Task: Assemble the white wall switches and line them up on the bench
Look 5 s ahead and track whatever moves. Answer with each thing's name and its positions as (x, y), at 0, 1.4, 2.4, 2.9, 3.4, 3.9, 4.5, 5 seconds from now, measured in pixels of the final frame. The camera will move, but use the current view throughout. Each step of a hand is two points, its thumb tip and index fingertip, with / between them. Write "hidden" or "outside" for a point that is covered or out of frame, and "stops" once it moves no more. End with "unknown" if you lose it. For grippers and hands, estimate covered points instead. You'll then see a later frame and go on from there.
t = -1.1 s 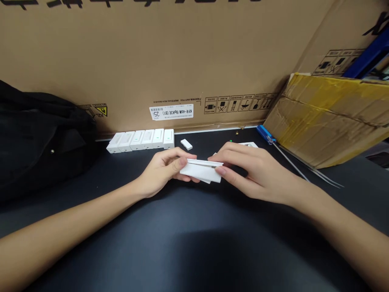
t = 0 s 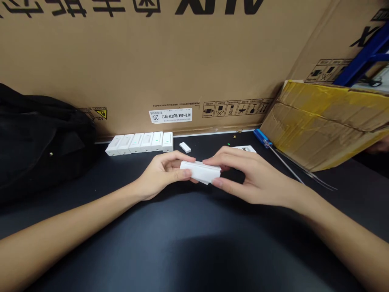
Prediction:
white rocker wall switch: (200, 172) (202, 172) (205, 186) (204, 189) (204, 190) (206, 192) (216, 189) (205, 158)
small white rocker cap: (185, 148) (185, 148) (185, 148) (185, 148) (185, 148) (185, 148) (191, 159) (186, 159)
left hand: (194, 174)/(195, 162) (190, 165)/(187, 174) (200, 169)/(196, 181) (204, 182)/(201, 182) (205, 182)/(200, 184) (198, 175)/(195, 167) (190, 168)/(188, 170) (189, 168)/(190, 167)
right hand: (213, 183)/(202, 168) (208, 171)/(227, 184) (213, 192)/(214, 186) (208, 191)/(210, 188) (208, 191)/(210, 191) (211, 187)/(211, 188) (230, 188)/(215, 185) (240, 158)/(233, 146)

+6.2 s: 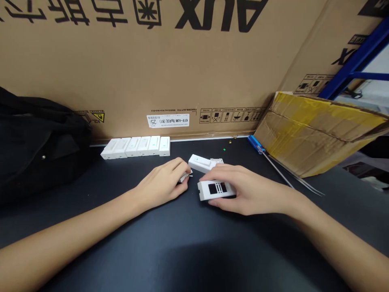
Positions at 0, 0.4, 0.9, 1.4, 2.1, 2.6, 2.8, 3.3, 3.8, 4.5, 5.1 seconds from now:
white switch faceplate with cutouts: (216, 190) (200, 201) (200, 201) (200, 201) (200, 201) (207, 222) stops
small white switch mechanism housing: (236, 172) (236, 172) (230, 175) (222, 183) stops
small white rocker cap: (185, 176) (185, 175) (183, 181) (183, 184) (188, 174) (191, 171) (191, 171) hidden hidden hidden hidden
tiny silver metal contact: (237, 198) (237, 198) (237, 198) (237, 198) (237, 198) (237, 198) (235, 197) hidden hidden hidden (226, 177)
left hand: (185, 177)/(188, 176) (183, 177)/(186, 175) (182, 180)/(186, 179) (186, 182)/(187, 185) (189, 178)/(195, 172) (194, 202)/(209, 201) (205, 196)/(215, 188) (212, 180)/(217, 170) (205, 171)/(206, 165) (200, 169)/(205, 162) (216, 187)/(215, 180)
right hand: (212, 202)/(202, 189) (222, 179)/(216, 171) (235, 182)/(237, 177) (225, 187)/(223, 182) (236, 170)/(235, 170) (240, 194)/(249, 189) (242, 196)/(245, 194) (243, 196)/(241, 193) (245, 186)/(246, 184) (244, 183)/(244, 183) (233, 179)/(231, 178)

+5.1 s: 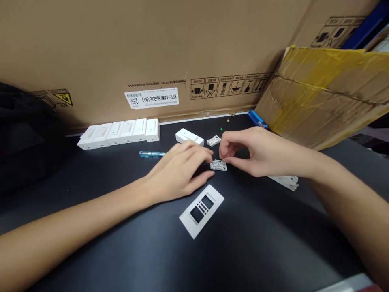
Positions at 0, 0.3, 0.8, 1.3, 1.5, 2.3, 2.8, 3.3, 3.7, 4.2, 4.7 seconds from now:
small white switch mechanism housing: (218, 165) (217, 168) (215, 167) (215, 167) (215, 167) (214, 166) (214, 167) (214, 167) (215, 169) (214, 173) (214, 175)
tiny silver metal contact: (222, 161) (218, 164) (215, 161) (211, 157) (211, 157) (213, 161) hidden hidden hidden hidden hidden
left hand: (212, 172)/(210, 164) (214, 173)/(209, 167) (213, 167)/(211, 165) (210, 160)/(209, 163) (210, 160)/(210, 161) (211, 171)/(209, 163) (212, 171)/(208, 164) (212, 172)/(208, 164) (212, 177)/(211, 168) (212, 177)/(210, 170) (217, 179)/(203, 169)
right hand: (230, 161)/(228, 161) (226, 165)/(223, 165) (220, 167)/(222, 161) (215, 158)/(214, 160) (212, 155)/(217, 159) (219, 161)/(219, 168) (218, 162)/(216, 167) (218, 163)/(221, 170) (222, 166)/(225, 172) (224, 167)/(224, 176) (223, 171)/(220, 178)

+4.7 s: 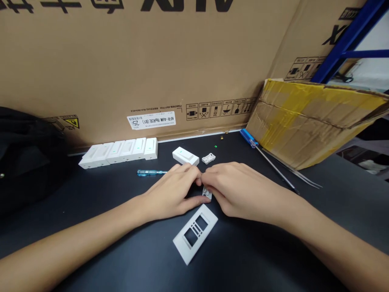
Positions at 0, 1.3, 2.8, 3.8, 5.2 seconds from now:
small white switch mechanism housing: (207, 193) (215, 192) (204, 193) (199, 181) (195, 199)
small white switch mechanism cover: (208, 158) (208, 158) (208, 158) (210, 159) (192, 179)
left hand: (210, 197)/(197, 187) (202, 195)/(205, 201) (210, 201)/(198, 188) (215, 181)/(215, 163) (184, 210)/(193, 204)
right hand: (215, 189)/(213, 196) (227, 187)/(224, 195) (211, 195)/(214, 201) (224, 139)/(225, 133) (205, 190)/(206, 188)

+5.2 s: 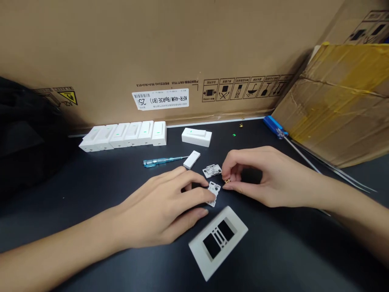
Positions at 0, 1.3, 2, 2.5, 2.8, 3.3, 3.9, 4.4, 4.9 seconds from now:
small white switch mechanism housing: (213, 194) (206, 196) (198, 202) (209, 200) (209, 200) (210, 202) (209, 201) (209, 202) (212, 205)
brass terminal with contact arm: (227, 180) (219, 185) (216, 187) (214, 192) (212, 196) (212, 195) (210, 197) (211, 198) hidden
left hand: (202, 208)/(211, 201) (197, 204)/(203, 195) (184, 196)/(208, 191) (200, 209)/(197, 199) (201, 209)/(201, 200) (199, 210)/(209, 204) stops
right hand: (228, 185)/(230, 183) (225, 181)/(224, 187) (221, 187)/(220, 192) (221, 193)/(220, 198) (218, 196)/(218, 203) (216, 197)/(217, 204) (220, 194)/(218, 205) (226, 198)/(221, 209) (223, 199)/(224, 212)

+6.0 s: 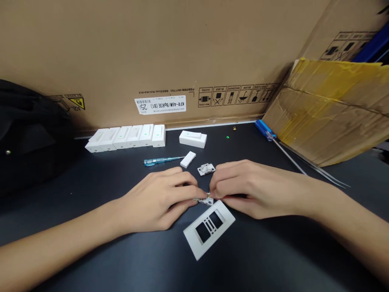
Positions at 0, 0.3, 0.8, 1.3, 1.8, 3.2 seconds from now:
small white switch mechanism housing: (205, 200) (204, 196) (201, 196) (202, 196) (202, 190) (205, 197)
small brass terminal: (234, 128) (234, 128) (234, 135) (235, 143) (219, 164) (207, 192)
left hand: (193, 199)/(205, 200) (194, 201)/(205, 197) (193, 202)/(192, 201) (184, 196)/(205, 195) (193, 195)/(198, 189) (195, 203)/(198, 203)
right hand: (221, 196)/(218, 210) (225, 175)/(225, 183) (240, 135)/(229, 129) (241, 145)/(235, 146) (223, 166)/(224, 167) (213, 192)/(213, 196)

